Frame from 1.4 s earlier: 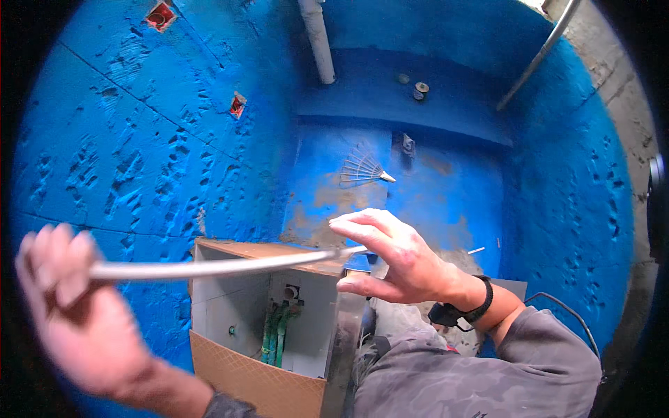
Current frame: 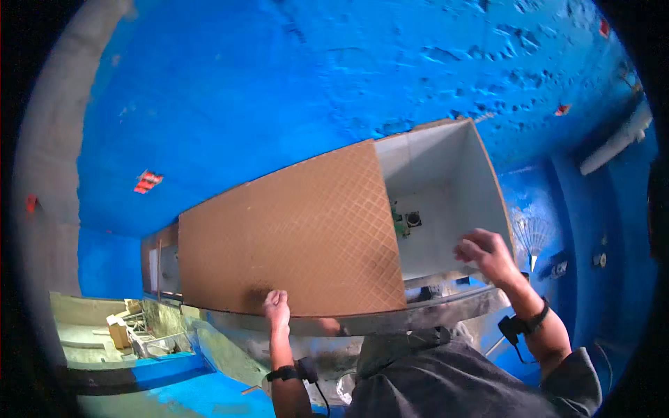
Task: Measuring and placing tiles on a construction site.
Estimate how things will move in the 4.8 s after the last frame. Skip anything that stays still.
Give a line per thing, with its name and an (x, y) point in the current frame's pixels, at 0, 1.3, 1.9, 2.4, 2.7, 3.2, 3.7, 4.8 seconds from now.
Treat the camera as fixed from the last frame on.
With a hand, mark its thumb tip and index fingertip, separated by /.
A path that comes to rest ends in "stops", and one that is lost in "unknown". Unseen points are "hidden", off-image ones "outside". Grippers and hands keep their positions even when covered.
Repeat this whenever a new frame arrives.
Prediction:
large brown tile with grid pattern: (332, 234) (331, 227) (359, 221) (389, 216) (389, 216) (376, 221) (384, 223) (409, 223)
left hand: (285, 289)/(281, 289) (259, 239)/(252, 238) (270, 230)/(269, 234) (295, 225)/(292, 229) (297, 222)/(294, 227) (293, 215)/(288, 224) (287, 214)/(285, 226) (293, 215)/(292, 225)
right hand: (465, 242)/(462, 247) (398, 220)/(395, 229) (426, 216)/(423, 226) (462, 209)/(457, 223) (492, 229)/(494, 230) (457, 308)/(452, 304) (438, 314)/(432, 309) (471, 290)/(463, 283)

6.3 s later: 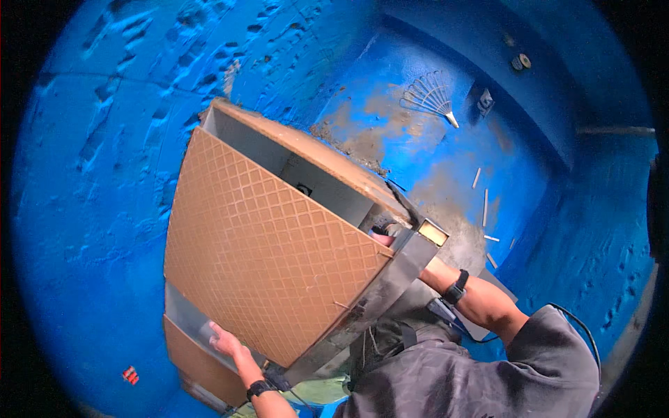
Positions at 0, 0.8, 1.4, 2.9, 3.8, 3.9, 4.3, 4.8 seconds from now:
large brown tile with grid pattern: (261, 246) (259, 242) (261, 239) (248, 255) (251, 259) (252, 257) (265, 244) (261, 253)
left hand: (211, 322)/(214, 333) (213, 322)/(221, 326) (225, 328)/(230, 329) (267, 347)/(255, 353) (267, 347)/(254, 355) (266, 347)/(254, 354) (219, 328)/(226, 327) (206, 318)/(212, 315)
right hand: (384, 237)/(369, 240) (383, 250)/(373, 247) (418, 273)/(420, 272) (376, 232)/(378, 232) (377, 233)/(380, 231) (387, 234)/(387, 228) (422, 246)/(414, 247) (374, 242)/(360, 244)

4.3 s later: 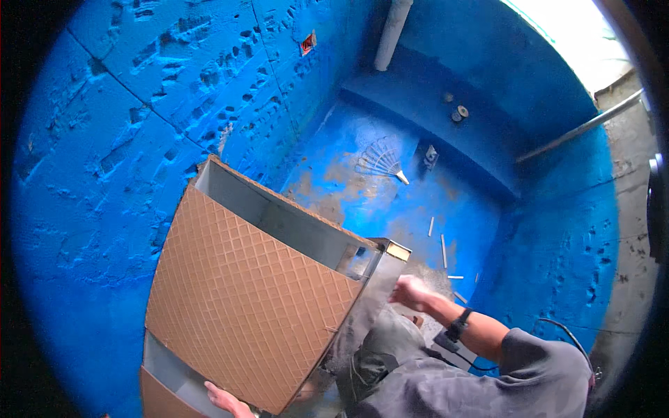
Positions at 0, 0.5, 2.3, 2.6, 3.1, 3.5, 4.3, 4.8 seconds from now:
large brown tile with grid pattern: (244, 300) (247, 299) (255, 289) (257, 282) (258, 281) (256, 282) (248, 287) (252, 273)
left hand: (204, 381)/(210, 382) (192, 367)/(196, 366) (189, 355)/(199, 362) (189, 352)/(198, 362) (188, 354)/(195, 360) (208, 373)/(196, 360) (191, 371)/(195, 354) (255, 381)/(262, 384)
right hand: (391, 279)/(385, 281) (349, 281)/(336, 285) (358, 267)/(344, 270) (359, 262)/(345, 264) (366, 264)/(353, 264) (373, 267)/(359, 264) (376, 269)/(364, 264) (376, 260)/(361, 262)

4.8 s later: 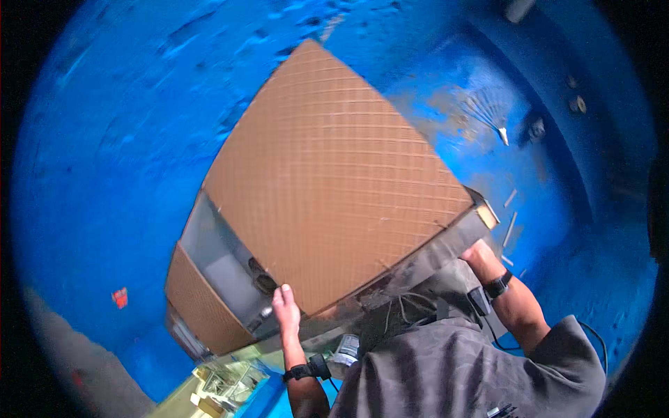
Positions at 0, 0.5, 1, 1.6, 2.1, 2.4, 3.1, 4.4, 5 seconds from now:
large brown tile with grid pattern: (324, 176) (322, 180) (329, 178) (337, 177) (333, 175) (352, 173) (349, 166) (299, 200) (299, 200)
left hand: (283, 285)/(289, 289) (292, 294)/(295, 296) (290, 293)/(293, 296) (286, 293)/(288, 296) (282, 294)/(279, 293) (366, 233)/(359, 216) (457, 199)/(470, 184) (363, 242)/(358, 231) (345, 343)/(350, 345)
right hand: (455, 210)/(439, 205) (459, 204)/(440, 204) (479, 228)/(463, 213) (483, 201)/(461, 194) (482, 200)/(459, 194) (476, 202)/(457, 196) (471, 202)/(457, 196) (493, 195)/(477, 201) (432, 260)/(444, 259)

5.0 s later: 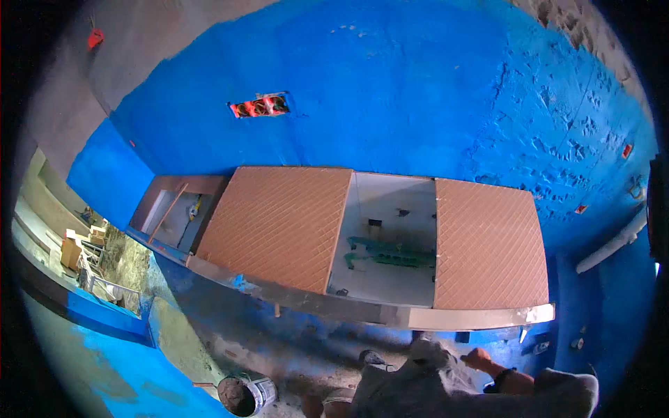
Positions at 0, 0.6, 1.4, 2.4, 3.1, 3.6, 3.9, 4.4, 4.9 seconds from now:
left hand: (321, 378)/(321, 384) (289, 406)/(290, 411) (110, 308)/(111, 309) (88, 258)/(88, 259) (111, 280)/(113, 283) (102, 240)/(103, 240) (99, 247)/(100, 249) (102, 216)/(103, 217) (107, 194)/(108, 196)
right hand: (463, 358)/(469, 363) (276, 315)/(283, 314) (188, 297)/(190, 293) (134, 259)/(137, 259) (134, 254)/(135, 254) (124, 245)/(127, 246) (120, 219)/(121, 220) (118, 198)/(118, 199) (127, 191)/(128, 192)

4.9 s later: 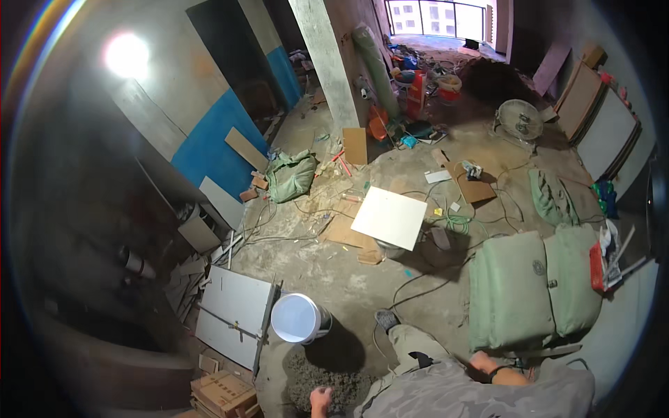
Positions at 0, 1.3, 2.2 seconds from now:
left hand: (331, 387)/(329, 389) (261, 172)/(259, 176) (267, 113)/(267, 116)
right hand: (472, 364)/(473, 364) (351, 175)/(355, 179) (319, 118)/(321, 121)

